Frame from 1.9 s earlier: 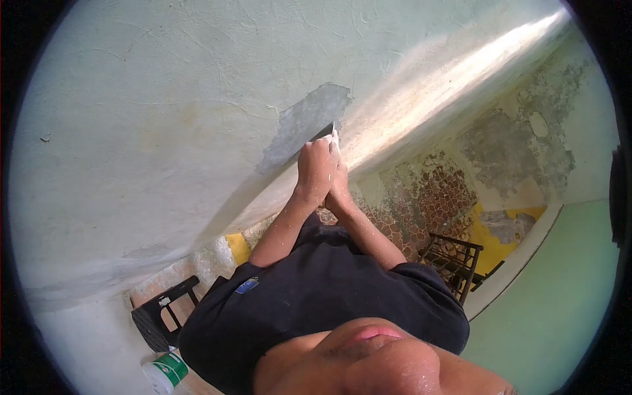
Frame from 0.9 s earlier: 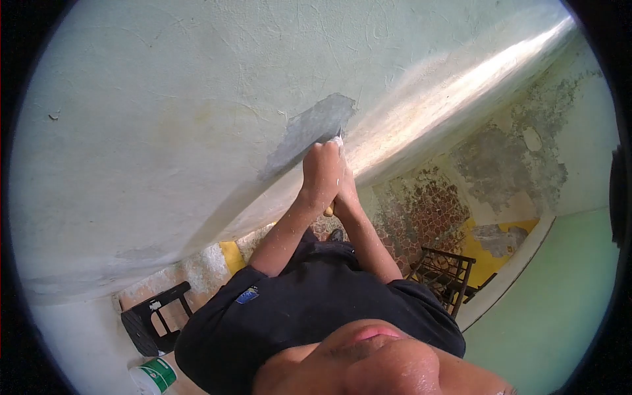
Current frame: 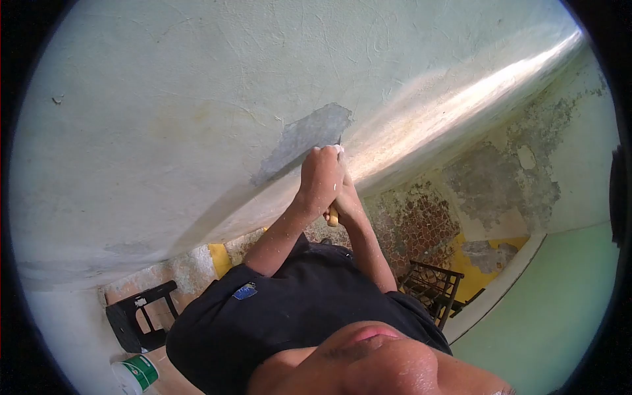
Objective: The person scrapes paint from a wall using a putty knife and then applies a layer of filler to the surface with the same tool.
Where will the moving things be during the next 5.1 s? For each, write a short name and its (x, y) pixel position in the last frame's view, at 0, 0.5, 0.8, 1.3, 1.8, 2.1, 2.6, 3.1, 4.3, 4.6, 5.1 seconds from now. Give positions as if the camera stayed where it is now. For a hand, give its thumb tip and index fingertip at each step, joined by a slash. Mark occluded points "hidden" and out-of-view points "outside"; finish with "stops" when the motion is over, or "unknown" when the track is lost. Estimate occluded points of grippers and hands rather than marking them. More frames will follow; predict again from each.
putty knife with yellow handle: (338, 163) (339, 154) (342, 190) (334, 155) (336, 169) (329, 171) (337, 164) (347, 162) (321, 174) (312, 178) (326, 172)
left hand: (343, 152)/(337, 156) (344, 152)/(341, 154) (349, 168)/(344, 172) (339, 148)/(335, 151) (341, 151)/(335, 156) (333, 157)/(327, 164) (340, 158)/(334, 164) (350, 163)/(344, 167) (321, 168)/(318, 169) (313, 171)/(308, 176) (327, 166)/(323, 168)
right hand: (321, 173)/(330, 158) (328, 157)/(333, 153) (330, 178)/(342, 166) (322, 167)/(334, 148) (324, 168)/(342, 151) (314, 187)/(328, 167) (321, 173)/(326, 167) (334, 177)/(338, 172) (302, 189)/(325, 169) (293, 194)/(313, 172) (306, 185)/(322, 173)

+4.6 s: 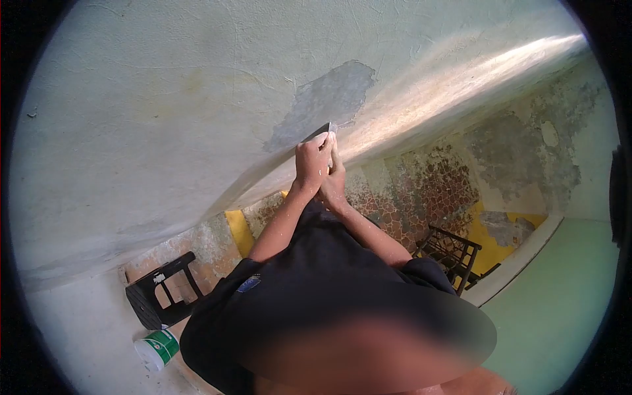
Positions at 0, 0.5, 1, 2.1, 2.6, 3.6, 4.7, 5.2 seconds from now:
putty knife with yellow handle: (331, 143) (345, 137) (324, 145) (329, 144) (360, 128) (348, 143) (352, 139) (350, 133)
left hand: (331, 136)/(326, 141) (347, 130)/(342, 132) (327, 135)/(319, 144) (330, 136)/(326, 140) (360, 123)/(355, 127) (353, 129)/(343, 137) (333, 143)/(339, 132) (325, 141)/(322, 127)
right hand: (310, 161)/(332, 137) (324, 151)/(341, 137) (307, 164)/(324, 145) (313, 162)/(329, 142) (338, 142)/(354, 129) (341, 149)/(334, 151) (353, 137)/(365, 146) (354, 130)/(363, 135)

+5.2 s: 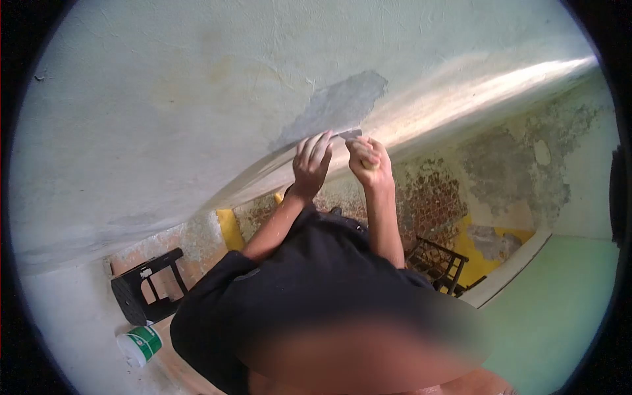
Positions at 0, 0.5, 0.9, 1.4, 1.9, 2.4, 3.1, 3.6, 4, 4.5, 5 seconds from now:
putty knife with yellow handle: (355, 139) (358, 133) (353, 141) (356, 145) (345, 151) (406, 136) (349, 144) (392, 143) (354, 144) (414, 133) (360, 140)
left hand: (330, 145)/(329, 132) (319, 146)/(283, 131) (314, 150)/(285, 130) (312, 153)/(290, 130) (311, 154)/(290, 130) (313, 157)/(290, 130) (309, 149)/(286, 129) (316, 167)/(291, 131) (310, 167)/(292, 133) unknown
right hand: (360, 137)/(369, 142) (363, 131)/(373, 136) (353, 132)/(362, 139) (356, 146)/(359, 152) (331, 160)/(357, 134) (393, 129)/(413, 128) (333, 153)/(356, 133) (377, 149)/(393, 133) (337, 155)/(352, 133) (399, 132)/(410, 125) (348, 146)/(352, 138)

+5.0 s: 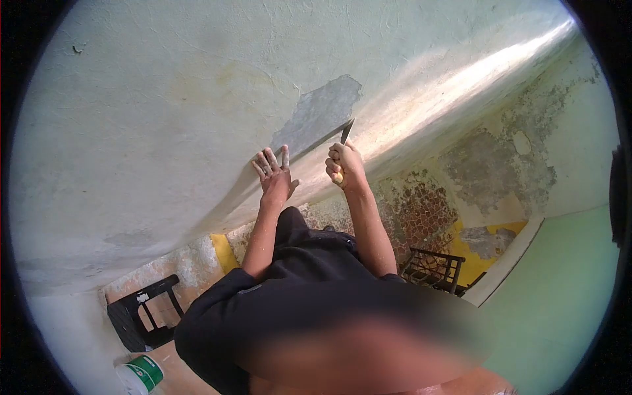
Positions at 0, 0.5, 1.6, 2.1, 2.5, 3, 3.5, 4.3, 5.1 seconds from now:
putty knife with yellow handle: (344, 141) (337, 148) (348, 153) (363, 136) (337, 146) (363, 130) (340, 143) (341, 142) (338, 151)
left hand: (298, 182)/(283, 145) (305, 192)/(281, 147) (331, 176)/(322, 158) (330, 150)/(339, 131) (324, 143)/(337, 130) (340, 146)/(352, 132) (330, 141)/(344, 129) (325, 150)/(344, 130) (332, 145)/(337, 145)
right hand: (333, 147)/(337, 141) (327, 156)/(342, 138) (344, 158)/(342, 155) (352, 141)/(354, 143) (329, 148)/(340, 132) (355, 132)/(356, 124) (338, 140)/(343, 127) (336, 143)/(341, 130) (334, 151)/(346, 131)

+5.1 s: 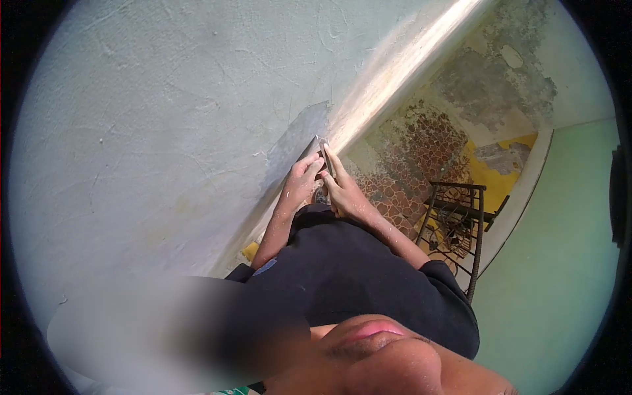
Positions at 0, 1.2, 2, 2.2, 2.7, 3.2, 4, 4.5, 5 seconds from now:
putty knife with yellow handle: (328, 167) (339, 177) (329, 155) (328, 158) (337, 154) (330, 155) (330, 159) (328, 163) (347, 123)
left hand: (320, 162)/(326, 156) (333, 164)/(327, 157) (334, 162)/(326, 142) (338, 164)/(326, 141) (342, 167)/(334, 144) (337, 164)/(328, 142) (328, 150)/(323, 158) (326, 149)/(320, 158) (347, 122)/(341, 120)
right hand: (324, 174)/(329, 145) (333, 185)/(333, 190) (323, 166)/(326, 144) (322, 164)/(328, 140) (335, 166)/(337, 146) (325, 167)/(331, 138) (336, 159)/(331, 165) (331, 160)/(333, 187) (350, 131)/(331, 140)

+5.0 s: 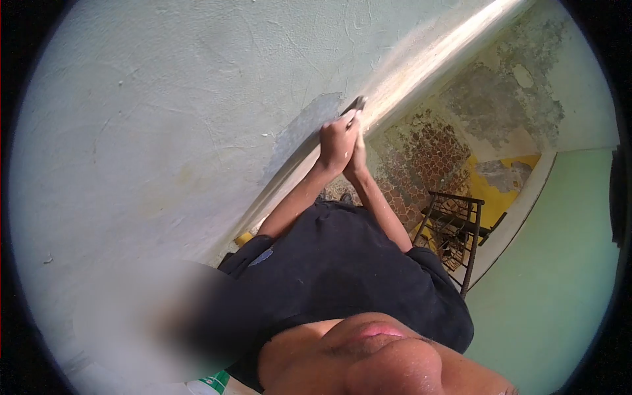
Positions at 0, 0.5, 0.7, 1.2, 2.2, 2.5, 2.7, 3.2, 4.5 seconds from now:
putty knife with yellow handle: (357, 118) (335, 146) (335, 148) (337, 145) (337, 148) (358, 110) (394, 80) (337, 141) (349, 123)
left hand: (357, 117)/(352, 115) (336, 136)/(329, 147) (335, 136)/(327, 150) (336, 134)/(331, 149) (337, 141)/(331, 150) (359, 113)/(355, 116) (396, 88)/(385, 92) (341, 133)/(333, 145) (354, 121)/(346, 130)
right hand: (358, 128)/(338, 134) (341, 147)/(336, 170) (339, 148)/(332, 169) (340, 147)/(332, 169) (341, 149)/(328, 169) (353, 120)/(335, 126) (383, 95)/(363, 89) (345, 147)/(343, 179) (344, 130)/(331, 151)

